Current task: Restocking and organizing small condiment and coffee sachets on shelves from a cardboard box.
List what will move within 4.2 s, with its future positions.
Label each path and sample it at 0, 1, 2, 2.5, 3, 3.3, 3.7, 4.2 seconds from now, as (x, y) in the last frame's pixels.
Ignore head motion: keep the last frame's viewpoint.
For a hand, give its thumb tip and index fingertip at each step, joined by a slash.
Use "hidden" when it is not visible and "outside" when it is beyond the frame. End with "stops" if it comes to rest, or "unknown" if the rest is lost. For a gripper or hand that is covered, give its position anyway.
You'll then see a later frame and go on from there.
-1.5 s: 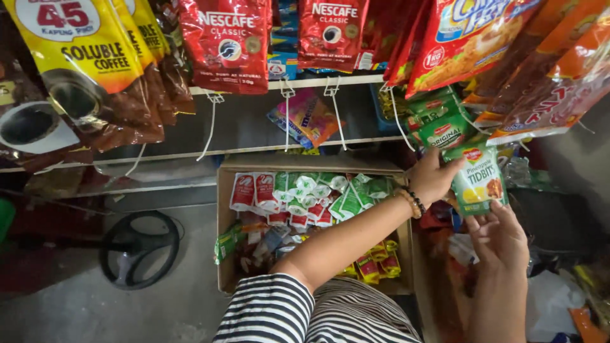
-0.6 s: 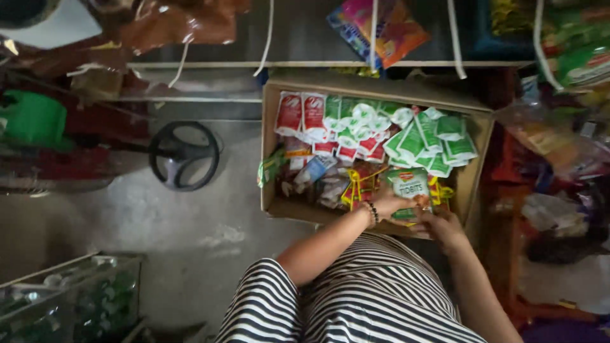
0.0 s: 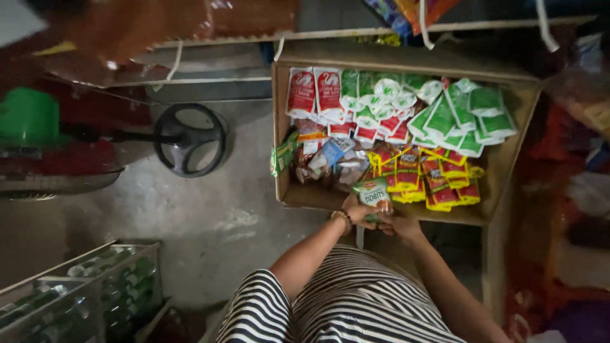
Del Monte pineapple tidbits pouch: (374, 199) (311, 166) (305, 163) (312, 161) stops
left hand: (379, 211)/(374, 191) (314, 194)/(308, 169) (306, 169)/(310, 170) (344, 192)/(337, 192) (521, 140)/(518, 132) outside/(603, 37) outside outside
right hand: (380, 212)/(381, 211) (371, 222)/(372, 218) (370, 220)/(371, 219) (397, 222)/(393, 218) (560, 141)/(560, 130) outside outside outside

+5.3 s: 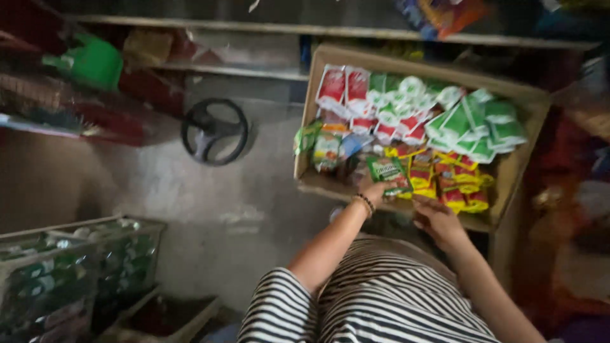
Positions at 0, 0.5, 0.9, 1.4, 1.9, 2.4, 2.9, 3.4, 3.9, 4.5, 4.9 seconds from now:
green Del Monte Original sauce pouch: (388, 174) (334, 151) (335, 140) (338, 145) stops
red and yellow Datu Puti sachet: (421, 172) (421, 172) (421, 172) (421, 172) (424, 171) (418, 172) (400, 212) (464, 202) outside outside (605, 90)
left hand: (397, 183)/(395, 169) (336, 156)/(332, 151) (318, 156)/(323, 156) (346, 211)/(346, 207) (357, 215)/(359, 213) (364, 214)/(365, 210) (382, 194)/(394, 200) (452, 154)/(459, 156) outside outside outside/(606, 39)
right hand: (418, 206)/(413, 199) (419, 209)/(415, 204) (410, 212)/(407, 209) (418, 195)/(428, 193) (431, 181)/(426, 189) (425, 190)/(424, 191) (424, 224)/(422, 224) (488, 202)/(477, 195) (601, 119)/(578, 117) (607, 96)/(578, 96) (600, 94)/(574, 93)

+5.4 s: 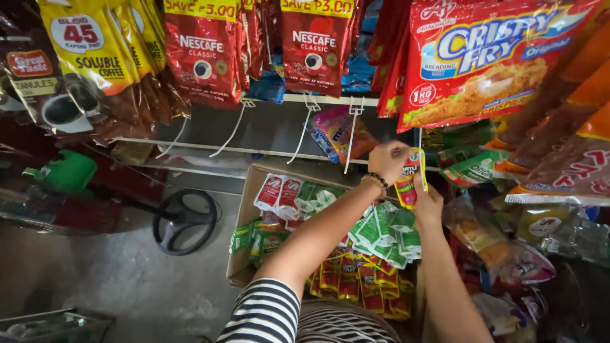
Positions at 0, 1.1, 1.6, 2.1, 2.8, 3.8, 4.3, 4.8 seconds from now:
red and yellow Datu Puti sachet: (410, 178) hidden hidden hidden hidden (391, 133) stops
red and yellow Datu Puti sachet: (346, 286) (346, 286) (346, 286) (353, 288) (324, 302) (312, 285) (373, 250) (400, 227)
left hand: (411, 148)/(408, 148) (387, 173)/(381, 174) (343, 272)/(341, 278) (323, 315)/(322, 318) (315, 304)/(320, 317) (315, 266)/(322, 257) (372, 218)/(373, 214) (403, 187)/(399, 190)
right hand: (419, 176)/(413, 181) (416, 180)/(409, 183) (371, 279)/(368, 279) (360, 303)/(371, 304) (326, 318)/(319, 315) (324, 310)/(333, 305) (384, 265)/(382, 255) (421, 244)/(408, 239)

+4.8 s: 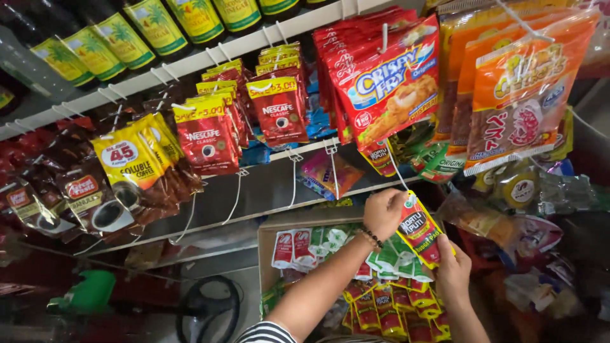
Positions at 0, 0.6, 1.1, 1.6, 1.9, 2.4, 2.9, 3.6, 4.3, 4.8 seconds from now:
red and yellow Datu Puti sachet: (419, 230) (416, 210) (395, 172) (391, 166) (389, 162) (383, 164) stops
red and yellow Datu Puti sachet: (374, 301) (374, 301) (374, 301) (374, 301) (374, 301) (374, 301) (374, 301) (381, 330) (382, 302) (413, 246)
left hand: (406, 193)/(405, 197) (401, 182)/(396, 184) (384, 157)/(380, 152) (379, 153)/(372, 145) (378, 158)/(368, 152) (399, 278)/(397, 277) outside outside (376, 275)/(382, 273) (406, 213)/(409, 211)
right hand: (444, 239)/(432, 239) (429, 217)/(420, 222) (402, 182)/(392, 183) (396, 169)/(388, 168) (402, 180)/(395, 180) (414, 263)/(410, 267) outside outside (402, 321)/(403, 307) (438, 251)/(431, 249)

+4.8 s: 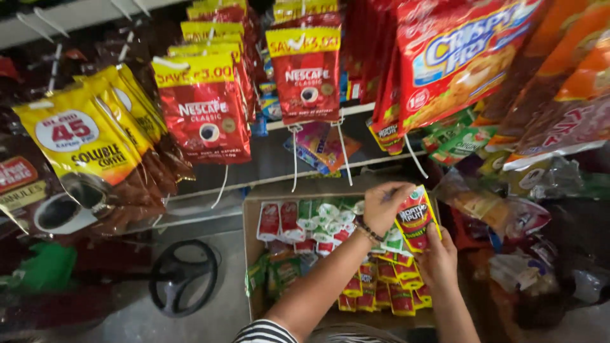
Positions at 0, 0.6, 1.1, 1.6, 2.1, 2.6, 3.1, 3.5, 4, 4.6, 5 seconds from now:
red and yellow Datu Puti sachet: (417, 220) (424, 199) (410, 175) (395, 163) (380, 152) stops
red and yellow Datu Puti sachet: hidden hidden hidden hidden hidden (343, 288) (338, 294) (335, 300) (349, 289) (397, 237) (401, 215)
left hand: (410, 189)/(413, 187) (418, 167)/(418, 169) (404, 149)/(401, 149) (397, 135)/(384, 123) (350, 194)/(344, 195) (331, 285)/(332, 289) (333, 305)/(334, 303) (329, 301)/(333, 303) (341, 261)/(346, 257) (392, 208)/(395, 205) (401, 183)/(401, 183)
right hand: (432, 226)/(425, 223) (438, 202)/(430, 202) (419, 177)/(414, 179) (401, 154)/(398, 157) (383, 195)/(381, 201) (352, 278)/(353, 284) (343, 303)/(346, 307) (343, 307)/(343, 308) (360, 308)/(362, 301) (403, 248)/(399, 247) (411, 222)/(401, 220)

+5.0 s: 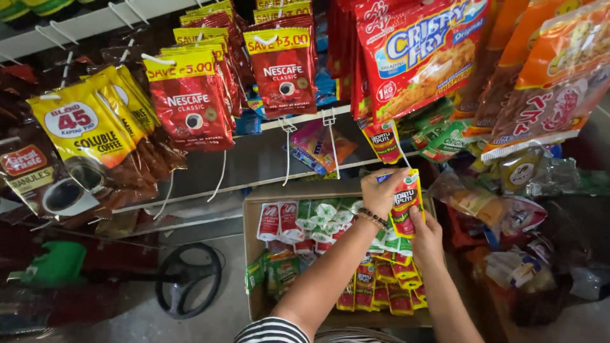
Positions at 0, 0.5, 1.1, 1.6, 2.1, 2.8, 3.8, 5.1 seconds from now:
red and yellow Datu Puti sachet: (405, 202) (399, 179) (397, 159) (395, 155) (377, 160) stops
red and yellow Datu Puti sachet: hidden hidden hidden hidden (360, 286) (339, 289) (341, 302) (393, 211)
left hand: (404, 171)/(404, 172) (395, 153)/(395, 155) (388, 134)/(378, 125) (384, 147)/(379, 150) (351, 248)/(349, 248) (340, 305)/(326, 303) (344, 295)/(348, 298) (394, 189)/(399, 187)
right hand: (414, 209)/(406, 208) (407, 187)/(401, 188) (401, 153)/(402, 158) (399, 159)/(397, 162) (361, 241)/(364, 245) (342, 302)/(344, 304) (350, 303)/(351, 307) (403, 219)/(400, 217)

